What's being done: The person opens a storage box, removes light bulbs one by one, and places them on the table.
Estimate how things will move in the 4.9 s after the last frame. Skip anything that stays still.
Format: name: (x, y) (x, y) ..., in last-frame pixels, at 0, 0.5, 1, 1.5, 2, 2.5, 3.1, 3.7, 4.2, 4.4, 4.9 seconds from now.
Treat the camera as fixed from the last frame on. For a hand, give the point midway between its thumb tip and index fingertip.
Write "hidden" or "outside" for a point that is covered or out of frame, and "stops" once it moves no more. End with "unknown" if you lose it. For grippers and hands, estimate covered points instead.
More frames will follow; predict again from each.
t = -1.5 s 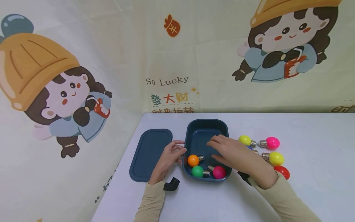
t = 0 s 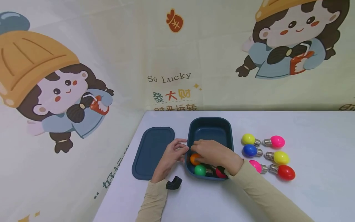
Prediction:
orange light bulb: (196, 159) (196, 158) (197, 156) (198, 153) (205, 148) (214, 143) (227, 136) (239, 131) (244, 128) (247, 127) (249, 127)
right hand: (194, 158) (195, 161) (195, 160) (196, 156) (203, 151) (213, 147) (227, 141) (238, 135) (243, 131) (245, 131) (248, 130)

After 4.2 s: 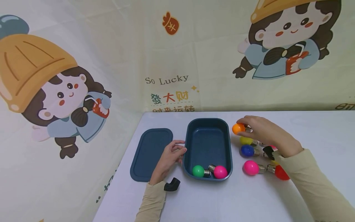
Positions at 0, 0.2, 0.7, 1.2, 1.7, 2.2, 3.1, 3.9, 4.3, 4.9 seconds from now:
orange light bulb: (240, 129) (243, 128) (246, 128) stops
right hand: (240, 132) (242, 131) (245, 130) (247, 132) (246, 131) (248, 129) (238, 134) (232, 146) (228, 153) (218, 164)

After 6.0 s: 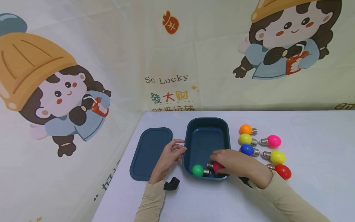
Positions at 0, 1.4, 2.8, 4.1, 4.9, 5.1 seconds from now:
pink light bulb: (217, 166) (221, 152) (251, 143) (271, 134) (270, 130) (270, 129)
right hand: (214, 171) (221, 159) (251, 151) (270, 142) (267, 138) (267, 137)

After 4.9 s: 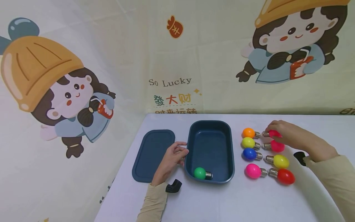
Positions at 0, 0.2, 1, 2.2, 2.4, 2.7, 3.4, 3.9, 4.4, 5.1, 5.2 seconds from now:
right hand: (271, 142) (270, 141) (269, 142) (263, 140) (260, 141) (255, 144) (246, 149) (237, 155) (225, 164) (208, 171) (206, 172)

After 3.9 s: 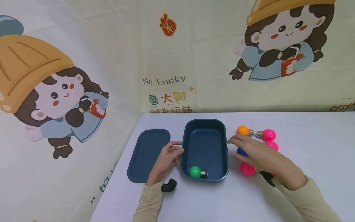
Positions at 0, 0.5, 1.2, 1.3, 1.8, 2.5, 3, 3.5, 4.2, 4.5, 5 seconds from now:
green light bulb: (197, 173) (197, 173) (197, 173) (197, 173) (197, 173) (195, 171) (195, 170) (196, 168) (197, 165) (200, 162) (210, 160)
right hand: (232, 151) (220, 161) (203, 168) (202, 169) (198, 170) (194, 173) (193, 171) (195, 169) (196, 167) (198, 165) (209, 165)

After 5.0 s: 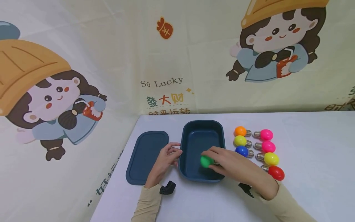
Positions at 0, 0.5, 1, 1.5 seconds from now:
green light bulb: (208, 161) (222, 163) (238, 167) (248, 175)
right hand: (207, 165) (223, 169) (236, 173) (249, 181)

